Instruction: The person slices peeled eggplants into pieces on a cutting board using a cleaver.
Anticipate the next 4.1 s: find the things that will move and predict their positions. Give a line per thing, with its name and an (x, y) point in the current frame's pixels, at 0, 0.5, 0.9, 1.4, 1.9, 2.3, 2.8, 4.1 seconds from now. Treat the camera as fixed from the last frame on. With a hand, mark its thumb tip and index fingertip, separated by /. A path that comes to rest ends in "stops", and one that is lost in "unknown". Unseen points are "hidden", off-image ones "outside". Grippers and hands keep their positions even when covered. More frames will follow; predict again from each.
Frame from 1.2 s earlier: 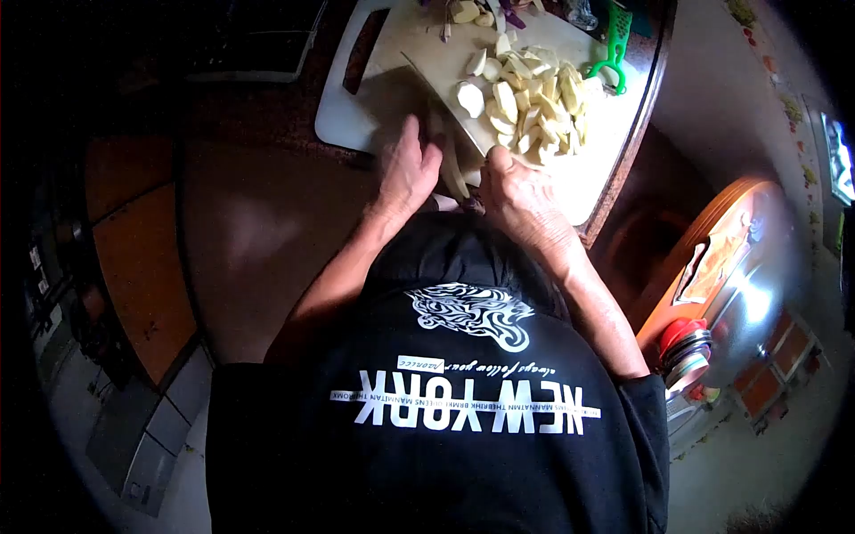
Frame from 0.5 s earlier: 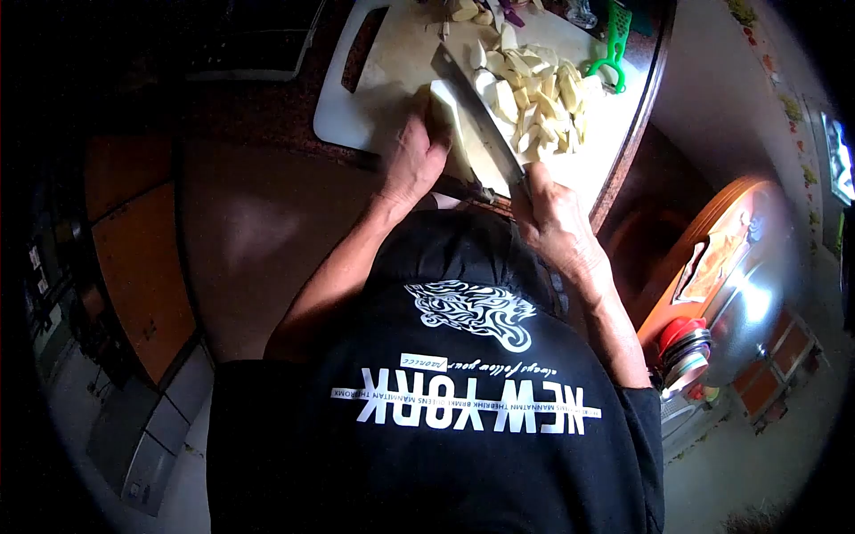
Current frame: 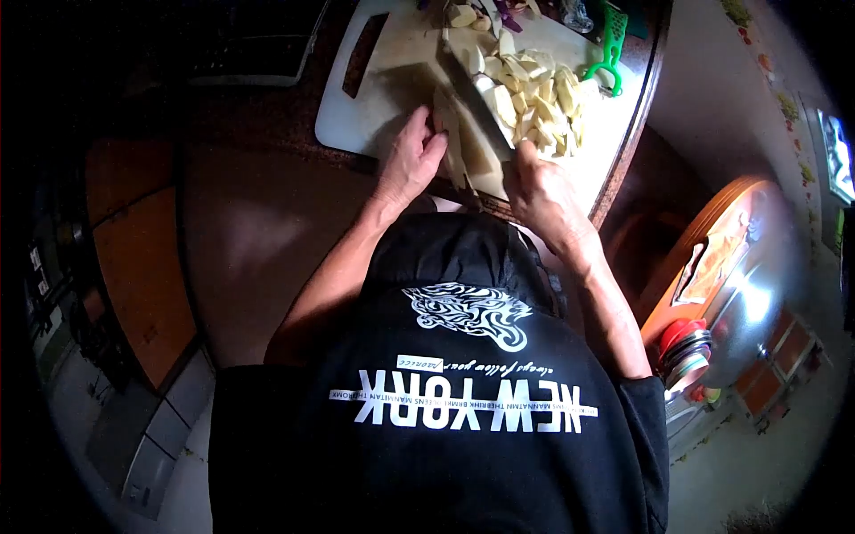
steel cleaver: (476, 97) (442, 110) (458, 123) (442, 100) (465, 122) (442, 107) (471, 119) (460, 101)
long peeled eggplant: (452, 144) (453, 157) (453, 155) (461, 157) (452, 151) (457, 166) (447, 139) (446, 142)
left hand: (446, 136)/(437, 126) (439, 141)/(435, 126) (441, 139)/(444, 126) (448, 150)/(422, 130) (442, 135)/(432, 117) (442, 158)/(418, 131) (439, 148)/(427, 135) (442, 144)/(428, 130)
right hand: (508, 174)/(521, 173) (496, 181)/(497, 174) (507, 192)/(521, 186) (484, 164)/(497, 160) (508, 192)/(523, 189) (488, 174)/(496, 170) (511, 188)/(526, 187) (498, 172)/(511, 166)

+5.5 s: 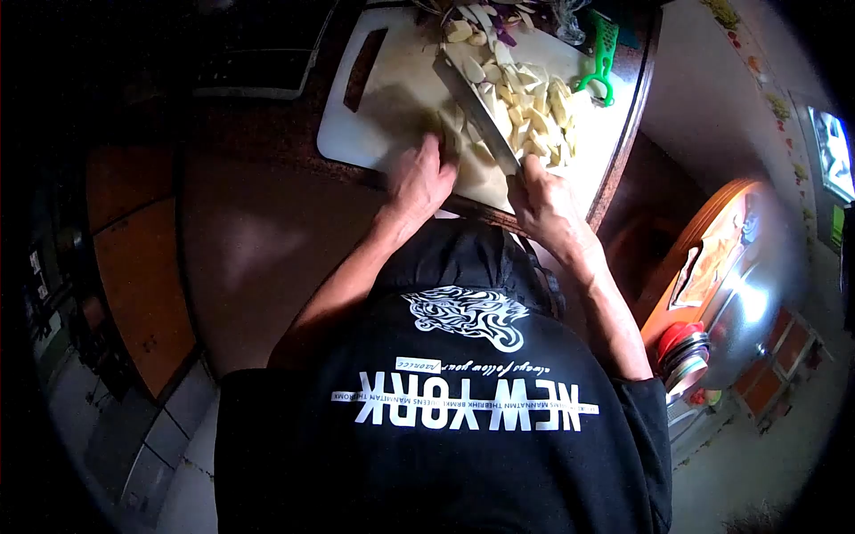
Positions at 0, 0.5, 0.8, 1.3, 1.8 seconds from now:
steel cleaver: (477, 113) (451, 121) (466, 129) (458, 136) (470, 119)
right hand: (511, 182)/(524, 183) (495, 184)/(504, 179) (508, 198)/(520, 194) (503, 202)/(513, 197) (499, 186)/(513, 181)

